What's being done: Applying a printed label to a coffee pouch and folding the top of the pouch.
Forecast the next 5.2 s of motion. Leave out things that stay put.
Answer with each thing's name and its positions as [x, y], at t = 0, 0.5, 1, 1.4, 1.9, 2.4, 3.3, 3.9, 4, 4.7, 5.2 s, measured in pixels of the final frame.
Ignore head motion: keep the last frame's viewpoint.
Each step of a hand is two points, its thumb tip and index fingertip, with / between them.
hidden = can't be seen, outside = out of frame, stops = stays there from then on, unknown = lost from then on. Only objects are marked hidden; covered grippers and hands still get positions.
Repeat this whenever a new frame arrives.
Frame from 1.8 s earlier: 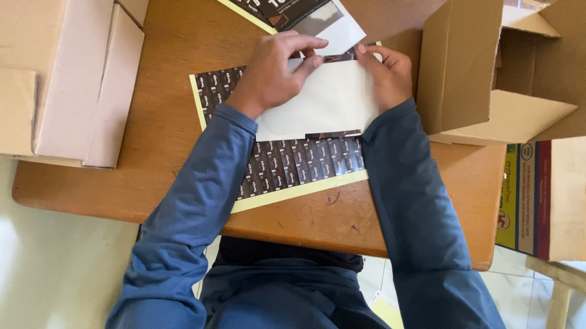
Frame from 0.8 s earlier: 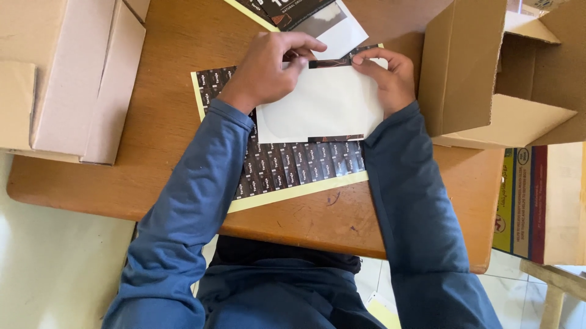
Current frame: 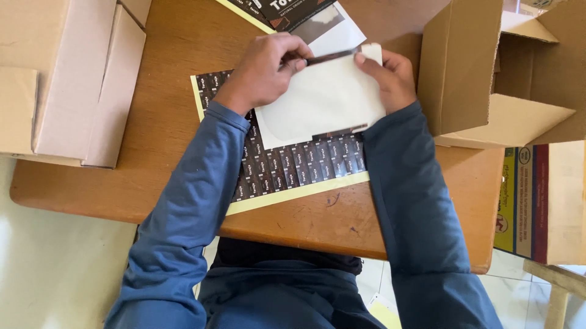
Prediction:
white coffee pouch with dark label: [317, 97] [313, 98] [313, 82] [314, 82] [319, 77] [329, 78] [325, 95] [320, 100] [321, 94] [312, 101] [305, 112]
left hand: [302, 63]/[310, 62] [316, 78]/[310, 69] [306, 58]/[302, 64] [306, 57]/[301, 67] [305, 52]/[292, 63] [294, 29]/[299, 34] [307, 46]/[303, 39] [312, 63]/[307, 35] [310, 55]/[301, 37] unknown
right hand: [356, 58]/[354, 62] [355, 54]/[349, 71] [347, 65]/[353, 61] [350, 71]/[357, 69] [359, 64]/[359, 56] [358, 54]/[360, 58] [356, 55]/[361, 62] [350, 56]/[353, 65] [360, 49]/[360, 71] [333, 69]/[337, 82] [330, 82]/[325, 85]

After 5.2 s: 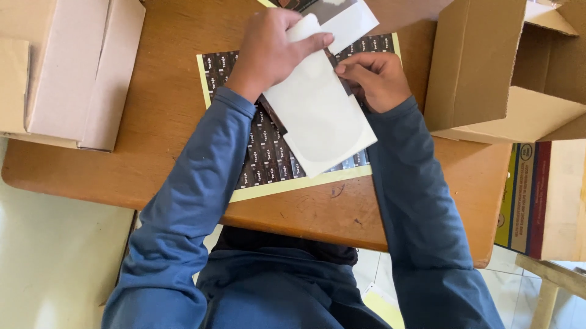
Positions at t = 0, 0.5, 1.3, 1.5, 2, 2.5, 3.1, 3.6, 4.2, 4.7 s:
white coffee pouch with dark label: [313, 99] [317, 100] [318, 103] [317, 100] [322, 109] [322, 110] [319, 119] [324, 120] [323, 123] [319, 113]
yellow-edged sheet of small dark stickers: [297, 116] [297, 116] [297, 116] [297, 116] [297, 116] [297, 116] [297, 116] [297, 116] [306, 118] [309, 120]
left hand: [335, 38]/[285, 46] [328, 40]/[282, 48] [328, 48]/[310, 59] [324, 44]/[310, 55] [333, 59]/[317, 60] [326, 58]/[319, 52] [330, 74]/[329, 68] [330, 73]/[324, 71] [326, 78]/[324, 75] [321, 64]/[324, 58]
right hand: [340, 68]/[335, 71] [341, 68]/[337, 66] [334, 73]/[336, 76] [335, 71]/[333, 75] [332, 73]/[333, 82] [334, 83]/[335, 87] [330, 83]/[331, 84] [330, 86]/[334, 91] [336, 91]/[339, 94] [347, 85]/[343, 88]

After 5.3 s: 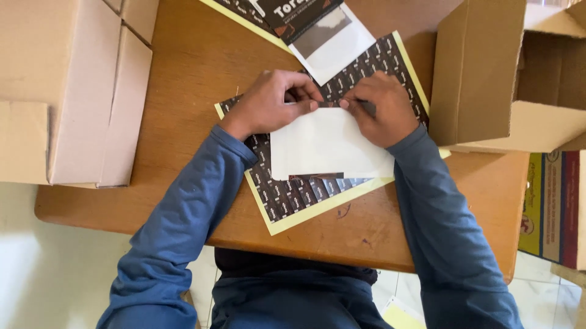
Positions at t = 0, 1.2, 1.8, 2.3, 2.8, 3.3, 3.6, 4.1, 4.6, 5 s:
white coffee pouch with dark label: [331, 142] [327, 140] [325, 148] [323, 148] [329, 141] [336, 147] [337, 143] [326, 93] [331, 117] [331, 121]
left hand: [317, 106]/[319, 101] [318, 100]/[320, 96] [326, 110]/[321, 108] [322, 109]/[318, 114] [314, 104]/[319, 100] [322, 110]/[329, 90] [313, 106]/[327, 87] [301, 69]/[299, 31] [337, 94]/[323, 73] [332, 69]/[308, 99]
right hand: [342, 99]/[344, 104] [342, 97]/[346, 102] [337, 106]/[337, 108] [339, 102]/[340, 109] [347, 94]/[350, 101] [337, 102]/[346, 105] [343, 97]/[348, 101] [373, 69]/[367, 76] [338, 82]/[344, 78] [326, 87]/[340, 85]

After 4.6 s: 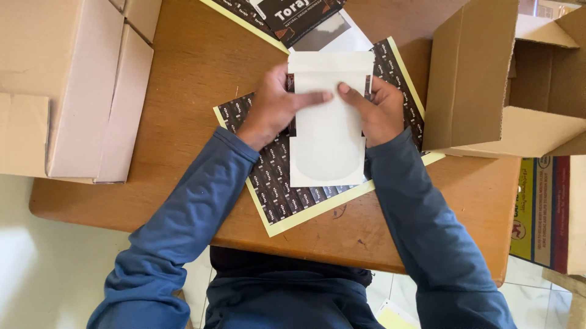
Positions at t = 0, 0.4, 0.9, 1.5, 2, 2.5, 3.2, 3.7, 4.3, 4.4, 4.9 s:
white coffee pouch with dark label: [329, 119] [328, 123] [333, 116] [332, 113] [329, 102] [335, 95] [338, 89] [337, 83] [339, 76] stops
left hand: [335, 96]/[322, 76] [330, 72]/[306, 101] [345, 86]/[316, 107] [337, 107]/[334, 87] [315, 66]/[294, 95] [335, 98]/[324, 95] [334, 81]/[320, 100] [328, 78]/[312, 104] [335, 91]/[326, 94] [331, 84]/[327, 89] [338, 101]/[331, 88]
right hand: [336, 85]/[342, 81] [324, 90]/[337, 88] [342, 78]/[349, 81] [360, 71]/[354, 89] [342, 89]/[341, 84] [359, 74]/[353, 87] [366, 63]/[352, 80] [341, 76]/[346, 86] [343, 88]/[347, 84] [348, 83]/[348, 87] [373, 69]/[353, 73]

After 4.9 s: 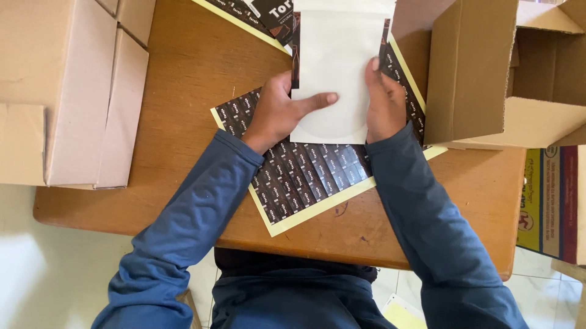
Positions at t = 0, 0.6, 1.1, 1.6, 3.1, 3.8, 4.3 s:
white coffee pouch with dark label: [337, 69] [337, 59] [335, 43] [337, 41] [335, 29] [329, 29] [328, 26]
left hand: [335, 96]/[327, 83] [344, 99]/[327, 94] [329, 81]/[322, 85] [325, 73]/[314, 98] [297, 56]/[316, 80] [313, 67]/[302, 99] [332, 89]/[320, 80]
right hand: [369, 62]/[350, 67] [361, 59]/[345, 77] [347, 66]/[345, 73] [340, 75]/[344, 70] [346, 74]/[347, 73] [340, 85]/[343, 77] [356, 74]/[348, 70]

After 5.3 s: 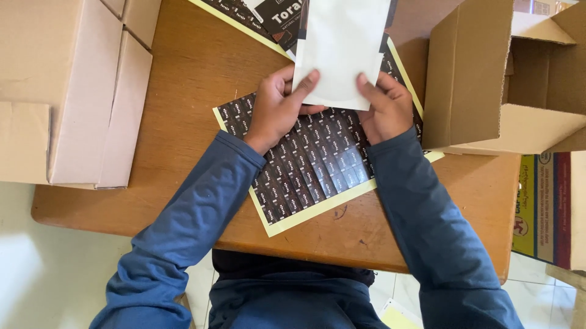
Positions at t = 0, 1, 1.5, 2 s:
white coffee pouch with dark label: [344, 35] [338, 45] [340, 52] [340, 73]
left hand: [316, 71]/[318, 74] [333, 91]/[327, 82] [331, 93]/[317, 100] [333, 105]/[325, 81]
right hand: [359, 75]/[357, 66] [359, 79]/[353, 65] [364, 75]/[351, 71] [352, 82]/[347, 82]

